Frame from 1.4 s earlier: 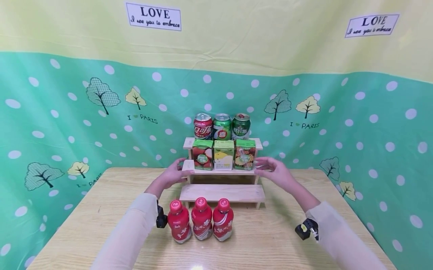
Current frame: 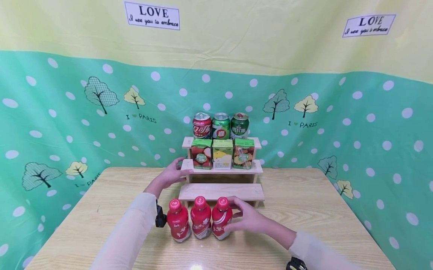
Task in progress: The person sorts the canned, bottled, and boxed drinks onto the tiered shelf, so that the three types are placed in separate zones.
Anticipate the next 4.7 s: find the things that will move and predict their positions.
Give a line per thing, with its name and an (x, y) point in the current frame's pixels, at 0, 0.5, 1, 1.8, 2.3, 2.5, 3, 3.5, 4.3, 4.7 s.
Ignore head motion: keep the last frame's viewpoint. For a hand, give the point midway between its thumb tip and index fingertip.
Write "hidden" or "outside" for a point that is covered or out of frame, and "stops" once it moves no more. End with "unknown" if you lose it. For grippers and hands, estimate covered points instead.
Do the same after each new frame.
red plastic drink bottle: (221, 219) (221, 217) (224, 212) (225, 199) (223, 191) (221, 188) (216, 183) (210, 179) (203, 177) (201, 175)
right hand: (219, 215) (216, 215) (219, 211) (220, 196) (218, 188) (217, 184) (211, 180) (206, 175) (198, 174) (197, 172)

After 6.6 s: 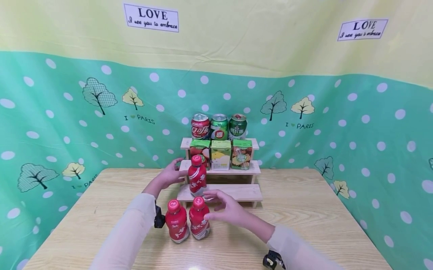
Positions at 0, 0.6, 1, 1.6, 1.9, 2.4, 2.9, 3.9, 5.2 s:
red plastic drink bottle: (199, 219) (199, 218) (199, 218) (201, 218) (205, 216) (214, 212) (223, 202) (226, 183) (221, 178)
right hand: (201, 205) (196, 215) (193, 217) (194, 218) (199, 214) (207, 210) (217, 200) (220, 181) (217, 174)

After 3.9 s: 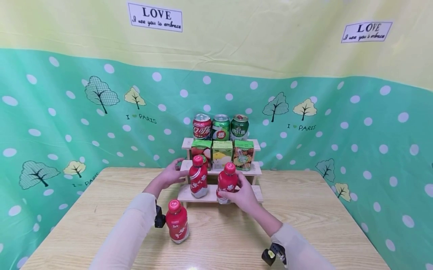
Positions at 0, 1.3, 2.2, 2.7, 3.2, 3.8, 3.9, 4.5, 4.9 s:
red plastic drink bottle: (227, 184) (222, 178) stops
right hand: (221, 181) (218, 174) (217, 174) (222, 179) (220, 190) (201, 209) (196, 212) (178, 220) (173, 219)

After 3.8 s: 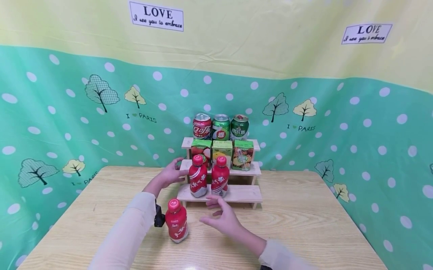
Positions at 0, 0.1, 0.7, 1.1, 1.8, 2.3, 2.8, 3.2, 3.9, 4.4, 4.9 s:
red plastic drink bottle: (177, 221) (177, 221) (177, 221) (177, 221) (176, 221) (177, 221) (182, 219) (190, 218) (202, 213) (216, 210) (231, 201)
right hand: (200, 209) (196, 212) (177, 220) (172, 218) (168, 218) (168, 219) (174, 218) (182, 214) (195, 210) (209, 206) (223, 199)

